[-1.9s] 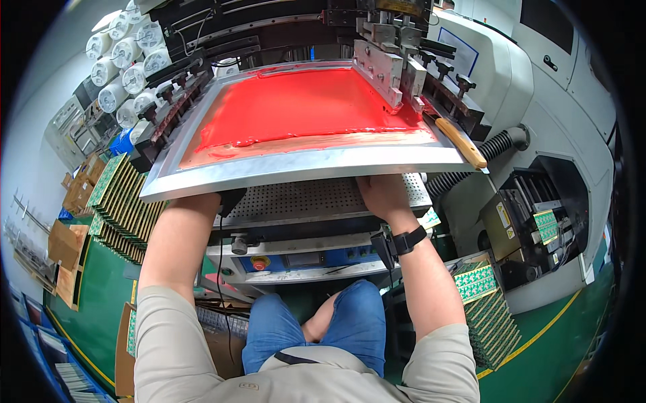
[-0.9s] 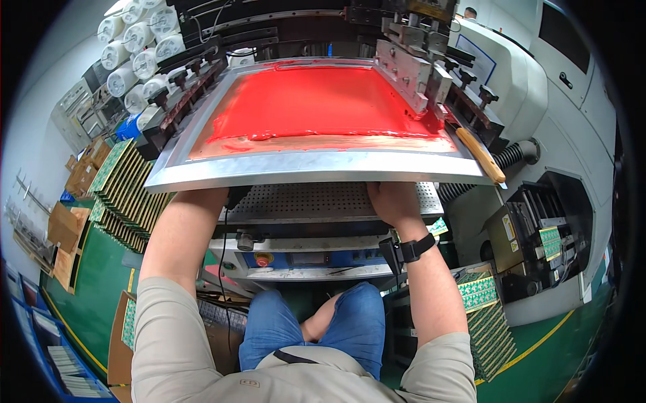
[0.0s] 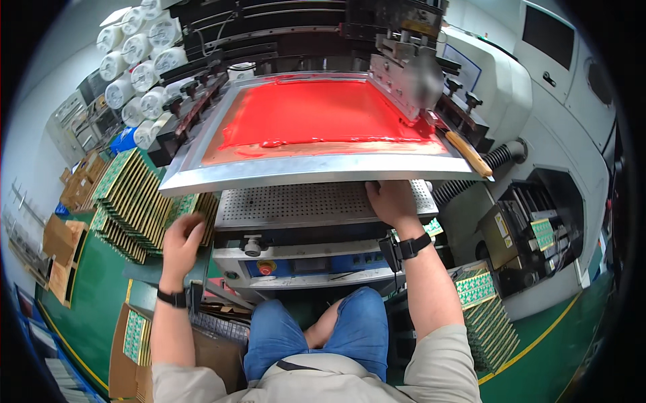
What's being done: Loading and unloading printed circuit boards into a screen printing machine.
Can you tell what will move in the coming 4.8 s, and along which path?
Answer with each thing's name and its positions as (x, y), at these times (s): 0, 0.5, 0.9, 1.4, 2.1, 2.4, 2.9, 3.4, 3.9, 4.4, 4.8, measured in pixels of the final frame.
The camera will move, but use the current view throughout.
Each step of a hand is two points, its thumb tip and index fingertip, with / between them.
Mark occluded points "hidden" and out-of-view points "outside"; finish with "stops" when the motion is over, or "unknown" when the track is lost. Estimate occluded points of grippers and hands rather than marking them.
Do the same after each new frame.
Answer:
green printed circuit board: (432, 229) (432, 229) (432, 229) (432, 229) (443, 228) (444, 230) (513, 223) (550, 228) (549, 228) (553, 233) (556, 229)
left hand: (202, 225)/(202, 217) (187, 255)/(187, 258) (193, 256)/(191, 259) (185, 253)/(182, 258) (170, 249)/(167, 255) stops
right hand: (370, 184)/(376, 172) (385, 246)/(385, 236) (410, 267)/(420, 259) (407, 256)/(408, 249) (411, 245)/(407, 244) (419, 248)/(416, 246) (495, 253)/(491, 248) (544, 247)/(540, 245) (546, 246)/(542, 243) (551, 249)/(548, 247) (533, 267)/(527, 254)

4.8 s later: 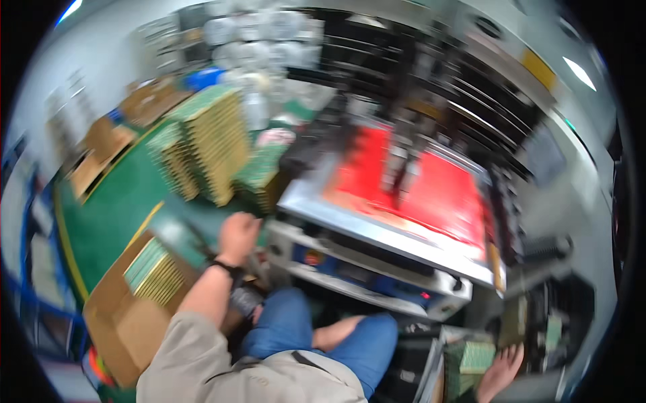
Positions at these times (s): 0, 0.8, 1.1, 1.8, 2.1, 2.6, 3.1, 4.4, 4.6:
green printed circuit board: (262, 164) (253, 169) (256, 170) (242, 191) (242, 195) (247, 206) (247, 209) (248, 220) (248, 220)
left hand: (249, 223)/(244, 226) (258, 190)/(240, 178) (258, 192)/(242, 178) (246, 221)/(222, 203) (250, 227)/(227, 206) (259, 234)/(228, 204) (261, 236)/(231, 207) (264, 242)/(230, 218) (264, 242)/(230, 218)
right hand: (515, 349)/(517, 336) (401, 309)/(396, 306) (400, 309)/(395, 305) (401, 310)/(396, 306) (401, 311)/(396, 307) (399, 311)/(394, 306) (396, 310)/(391, 305) stops

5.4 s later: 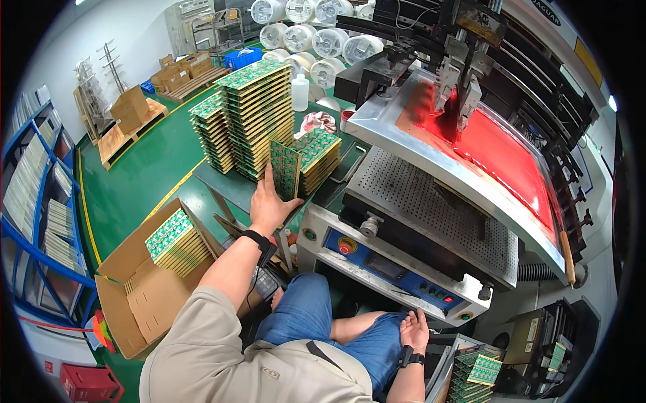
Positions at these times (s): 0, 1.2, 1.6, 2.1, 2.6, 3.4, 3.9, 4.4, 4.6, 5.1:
green printed circuit board: (460, 210) (463, 211) (464, 211) (463, 213) (537, 269) (485, 295) (501, 301) stops
green printed circuit board: (286, 170) (286, 174) (289, 175) (290, 174) (282, 173) (277, 168) (289, 164) (391, 190) (432, 195) hidden
left hand: (299, 201)/(266, 163) (294, 204)/(268, 165) (297, 204)/(272, 166) (298, 204)/(273, 167) (292, 203)/(270, 166) (292, 197)/(270, 165) (286, 206)/(276, 165) (352, 206)/(368, 164) (403, 196)/(414, 158) (421, 111)/(426, 111)
right hand: (423, 314)/(419, 308) (490, 218)/(498, 208) (491, 214)/(499, 207) (485, 215)/(494, 203) (547, 259)/(546, 256) (498, 296)/(497, 296) (523, 291)/(529, 289) (487, 229)/(492, 223) stops

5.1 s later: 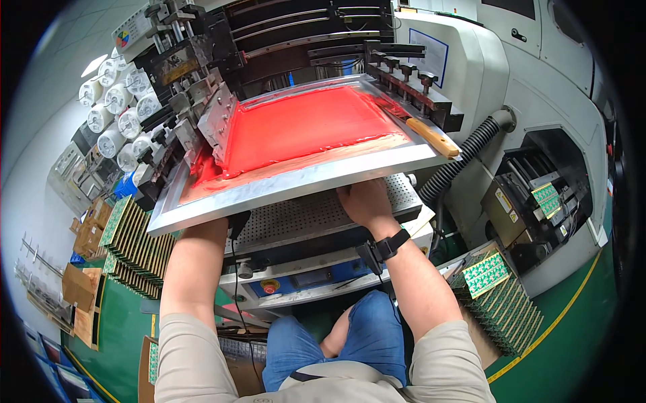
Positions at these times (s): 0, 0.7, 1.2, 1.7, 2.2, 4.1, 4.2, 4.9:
green printed circuit board: (182, 238) (182, 238) (182, 238) (182, 238) (182, 238) (160, 271) (166, 266) (175, 273)
left hand: (208, 153)/(219, 144) (192, 163)/(206, 153) (192, 164)/(204, 152) (223, 165)/(230, 153) (242, 197)/(240, 182) (185, 287)/(164, 282) stops
right hand: (340, 185)/(346, 173) (333, 187)/(336, 172) (334, 187)/(337, 172) (337, 187)/(342, 172) (332, 189)/(337, 175) (398, 267)/(405, 256) (407, 264)/(414, 254) (405, 252)/(408, 244)

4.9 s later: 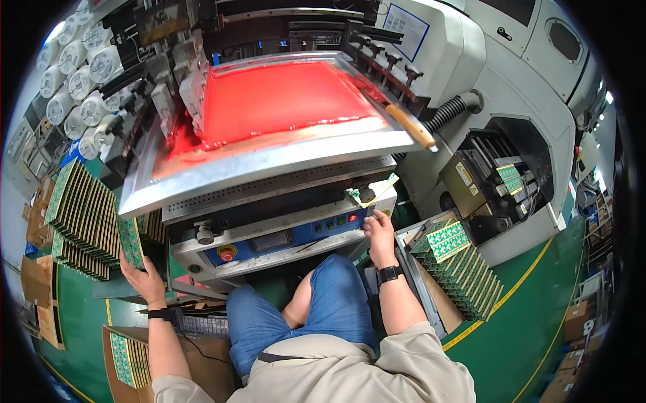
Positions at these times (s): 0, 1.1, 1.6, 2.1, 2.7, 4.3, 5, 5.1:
green printed circuit board: (374, 191) (393, 189) (458, 187) (294, 232) (317, 224) (316, 231) (340, 220) (354, 216)
left hand: (143, 256)/(121, 251) (157, 256)/(124, 245) stops
right hand: (370, 218)/(372, 210) (376, 211)/(372, 211) (440, 226)/(437, 225) (316, 289)/(309, 288) (321, 283)/(314, 282) (322, 287)/(315, 286) (334, 279)/(326, 277) (341, 275)/(333, 272)

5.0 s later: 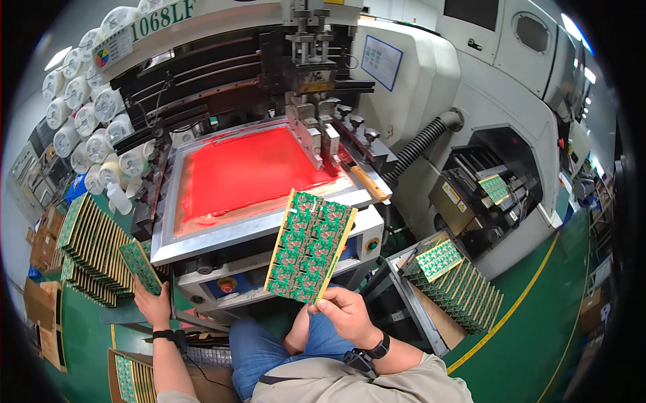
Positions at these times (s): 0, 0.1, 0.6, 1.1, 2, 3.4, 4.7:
green printed circuit board: (310, 247) (319, 242) (473, 196) (468, 209) (471, 208) (481, 207) (481, 207)
green printed circuit board: (140, 267) (141, 267) (147, 270) (152, 276) (162, 277) (168, 278) (173, 279)
left hand: (163, 286)/(135, 275) (162, 287)/(134, 276) (163, 287)/(139, 278) (169, 289)/(145, 281) (177, 292)/(155, 285) (182, 292)/(160, 286) (193, 296)/(165, 289)
right hand: (320, 303)/(313, 301) (326, 299)/(318, 296) (451, 242)/(450, 241) (465, 232)/(463, 230) (472, 225)/(469, 227) (469, 226)/(466, 226) (301, 192)/(304, 176)

